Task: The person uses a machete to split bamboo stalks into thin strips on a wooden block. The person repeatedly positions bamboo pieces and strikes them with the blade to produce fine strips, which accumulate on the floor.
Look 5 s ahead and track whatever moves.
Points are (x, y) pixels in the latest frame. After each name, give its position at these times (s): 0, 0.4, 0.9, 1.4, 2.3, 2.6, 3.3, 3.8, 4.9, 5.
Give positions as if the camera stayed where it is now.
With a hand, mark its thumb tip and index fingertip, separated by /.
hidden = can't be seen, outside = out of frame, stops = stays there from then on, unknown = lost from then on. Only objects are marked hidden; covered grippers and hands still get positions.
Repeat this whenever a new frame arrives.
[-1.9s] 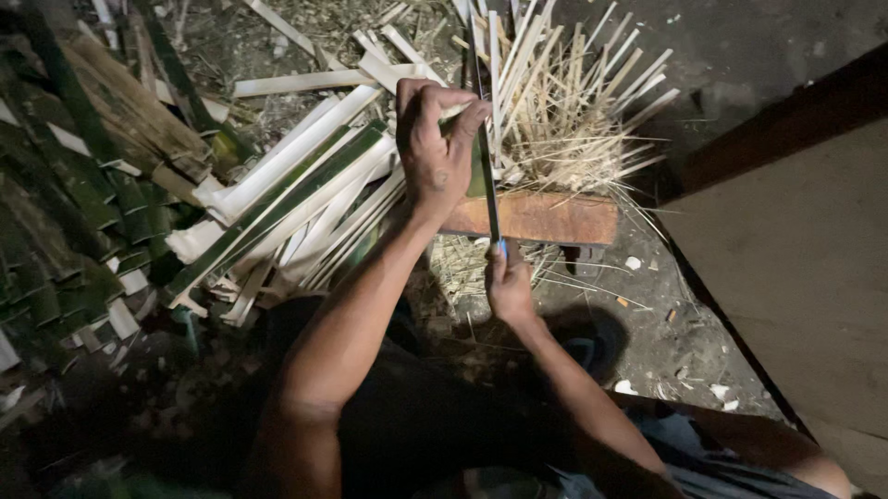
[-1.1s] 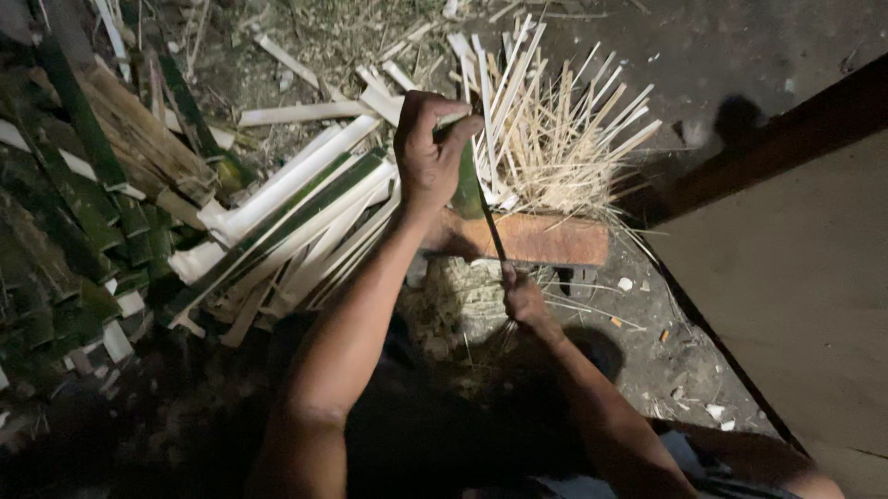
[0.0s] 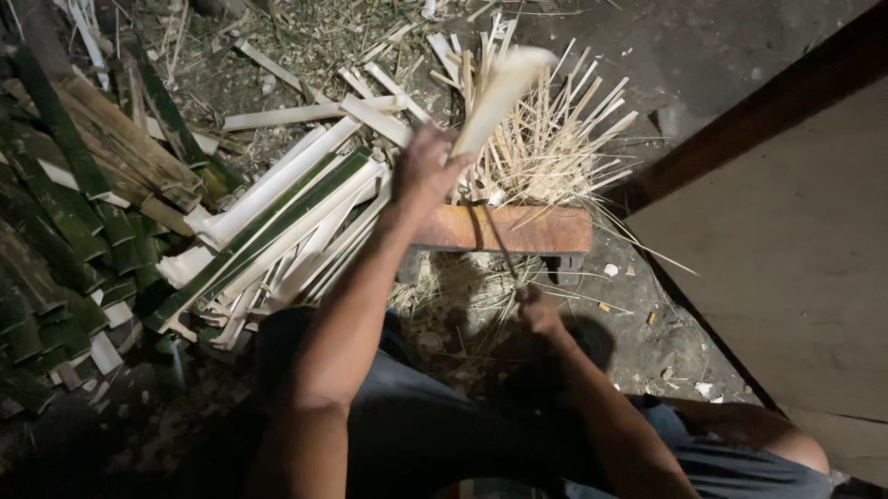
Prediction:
machete with blue handle: (499, 244) (490, 219) (482, 229) (473, 193) (485, 215) (476, 202) (492, 246) (437, 223) (277, 242) (286, 238)
green bamboo slat: (479, 122) (451, 141) (438, 162) (445, 166) (455, 170) (450, 173) (438, 161) (383, 134) (40, 164) (40, 164)
left hand: (470, 153)/(454, 147) (457, 113)/(456, 112) (415, 96)/(429, 102) (426, 101)/(438, 115) (458, 122)/(431, 112) (454, 122)/(410, 97) (463, 181)/(451, 170) (411, 255)/(385, 233) (231, 257)/(214, 255) (267, 255)/(252, 251)
right hand: (511, 281)/(516, 292) (506, 271)/(504, 281) (486, 267)/(489, 278) (492, 272)/(489, 281) (497, 275)/(495, 278) (498, 265)/(498, 273) (490, 287)/(499, 288) (457, 273)/(457, 289) (329, 281)/(341, 287) (337, 284)/(349, 289)

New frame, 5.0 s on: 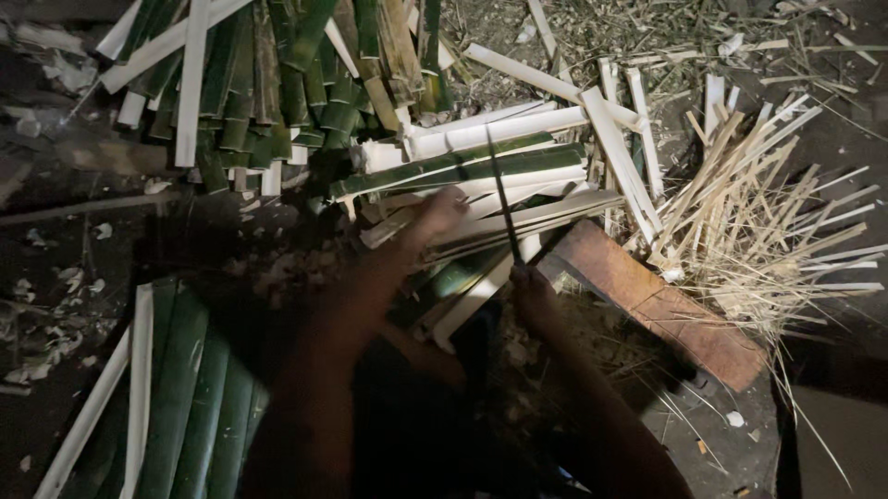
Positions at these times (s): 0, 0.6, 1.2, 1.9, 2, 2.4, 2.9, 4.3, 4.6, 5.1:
machete with blue handle: (502, 201) (541, 216) (733, 244) outside outside outside outside outside outside (838, 312)
wide green bamboo slat: hidden (468, 283) (617, 153) (780, 320) (805, 344) (811, 381) (811, 381) (820, 377) (853, 373) (825, 363)
left hand: (463, 198)/(452, 185) (483, 238)/(481, 237) (615, 212)/(588, 162) (779, 366)/(809, 331) (786, 392)/(841, 336) (797, 423)/(853, 371) (810, 418)/(827, 381) (820, 363)/(834, 338) (808, 308)/(876, 242) outside/(871, 250)
right hand: (517, 270)/(515, 278) (541, 295)/(548, 286) (666, 350)/(658, 360) outside outside outside outside (847, 484)/outside (887, 475)/outside (834, 430)/(854, 408)

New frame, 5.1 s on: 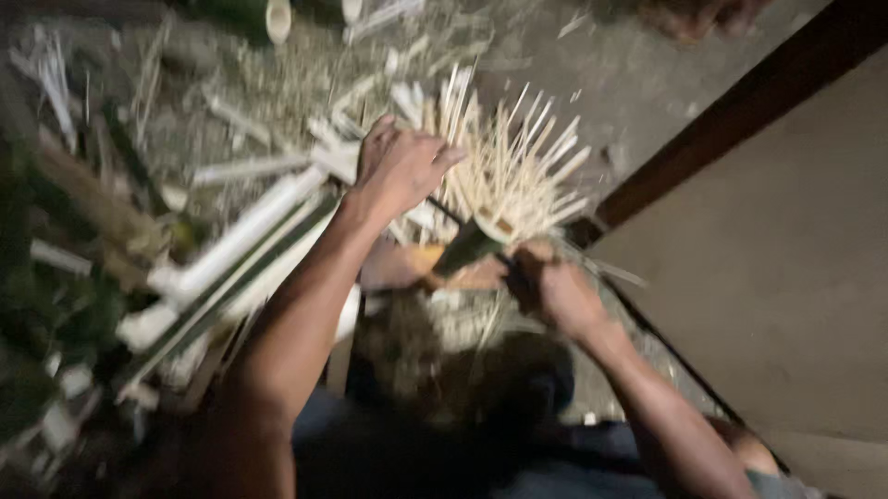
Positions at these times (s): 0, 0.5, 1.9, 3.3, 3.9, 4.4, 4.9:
machete with blue handle: (447, 211) (439, 239) (453, 171) (431, 230) (442, 239) (413, 221) (417, 254)
wide green bamboo slat: (469, 245) (468, 236) (386, 224) (386, 223) (394, 229) (378, 231) (371, 229)
left hand: (463, 134)/(430, 162) (424, 151)/(444, 155) (374, 192)/(389, 188) (362, 164)/(357, 160) (393, 182)/(385, 174) (357, 187)/(359, 184) (335, 186)/(333, 171)
right hand: (513, 280)/(517, 256) (471, 291)/(481, 283) (464, 265)/(470, 255) (469, 303)/(469, 320) (467, 317)/(464, 324) (444, 313)/(441, 318) (433, 311)/(425, 321)

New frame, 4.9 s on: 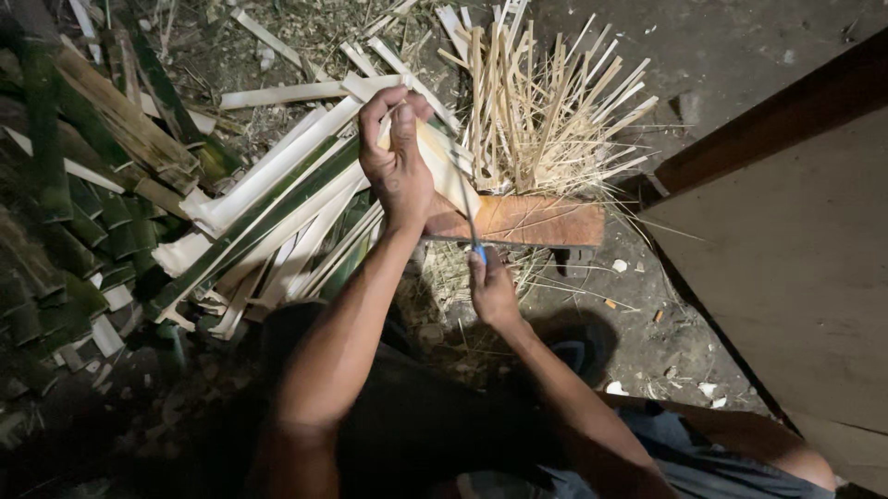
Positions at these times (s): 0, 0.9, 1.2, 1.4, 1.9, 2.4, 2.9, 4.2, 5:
machete with blue handle: (465, 197) (495, 226) (481, 154) (477, 161) (506, 221) (531, 226) (493, 195) (471, 153) (478, 190)
wide green bamboo slat: (438, 164) (471, 185) (475, 174) (472, 170) (428, 122) (499, 129) (475, 161) (459, 175) (451, 157)
left hand: (404, 109)/(403, 92) (486, 126)/(471, 116) (478, 120)/(465, 116) (470, 113)/(454, 105) (448, 148)/(417, 123) (489, 168)/(484, 153) (484, 112)/(487, 89) (484, 148)/(431, 93) (445, 106)/(401, 87)
right hand: (478, 258)/(467, 268) (506, 268)/(511, 282) (499, 243)/(489, 261) (493, 250)/(489, 264) (520, 275)/(524, 293) (541, 276)/(541, 293) (513, 263)/(503, 271) (505, 269)/(496, 285) (489, 264)/(485, 272)

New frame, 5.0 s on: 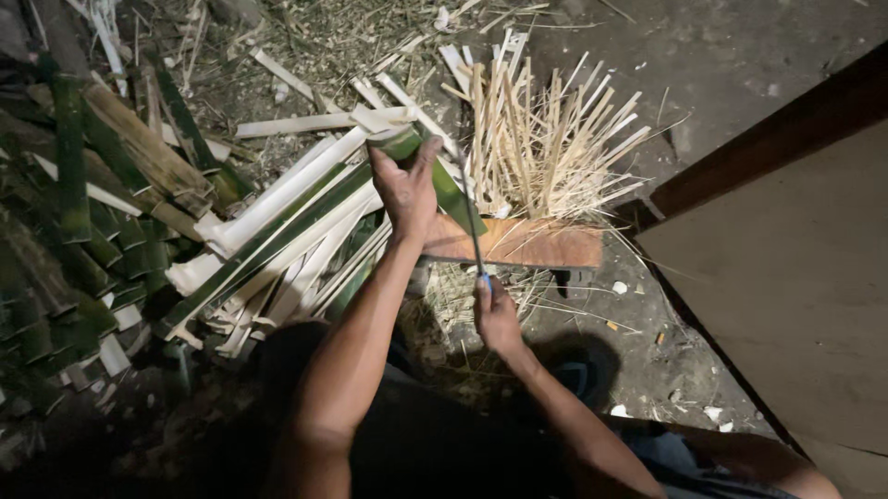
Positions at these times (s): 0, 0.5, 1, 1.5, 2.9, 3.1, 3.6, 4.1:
machete with blue handle: (470, 215) (489, 247) (440, 238) (345, 230) (345, 221) (384, 176) (499, 169) (621, 159)
wide green bamboo slat: (438, 180) (425, 170) (361, 134) (283, 212) (102, 165) stops
green bamboo slat: hidden hidden hidden (330, 328) (355, 239) (327, 165) (413, 146) (562, 221)
left hand: (436, 136)/(396, 120) (447, 187)/(438, 176) (397, 228)/(371, 211) (320, 265)/(299, 253) (330, 290)/(325, 284) (353, 258)/(336, 243) (459, 179)/(425, 136) (536, 197)/(560, 194)
right hand: (482, 285)/(478, 293) (495, 294)/(499, 311) (466, 290)/(467, 309) (395, 282)/(404, 297) (395, 286)/(400, 293) (418, 277)/(430, 287) (510, 286)/(515, 270) (614, 297)/(614, 276)

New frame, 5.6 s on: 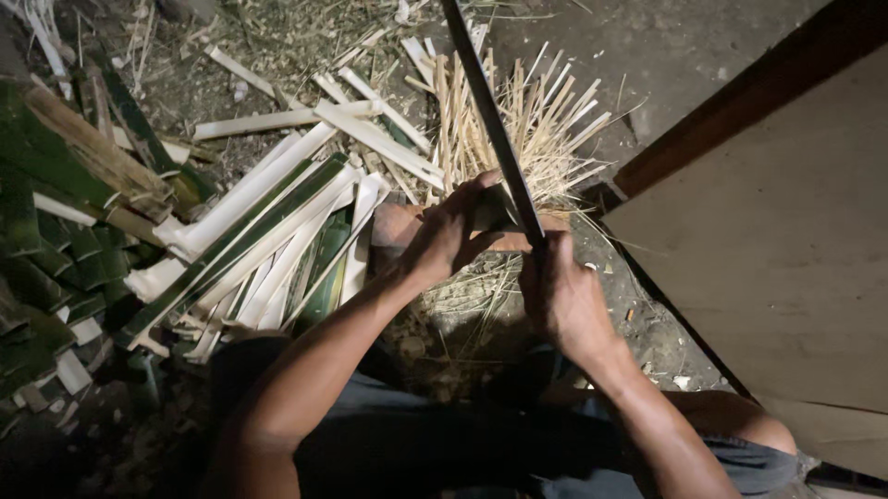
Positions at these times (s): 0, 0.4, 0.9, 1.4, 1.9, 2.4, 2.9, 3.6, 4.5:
machete with blue handle: (494, 125) (501, 115) (489, 119) (427, 188) (447, 223) (445, 224) (443, 213) (448, 224) (465, 238)
green bamboo slat: (493, 208) (500, 194) (485, 188) (462, 191) (424, 156) (410, 132) (394, 152) (402, 168) (409, 155)
left hand: (502, 232)/(508, 185) (499, 218)/(490, 157) (444, 40)/(431, 24) (413, 109)/(419, 113) (435, 105)/(433, 110) (408, 89)/(411, 57) (369, 99)/(393, 93) (390, 121)/(393, 136) (388, 104)/(377, 68)
right hand: (533, 267)/(551, 241) (544, 258)/(558, 231) (551, 237)/(562, 203) (500, 230)/(509, 226) (448, 253)/(461, 254) (452, 261)/(461, 251) (467, 268)/(470, 262) (455, 240)/(463, 240) (476, 288)/(488, 286)

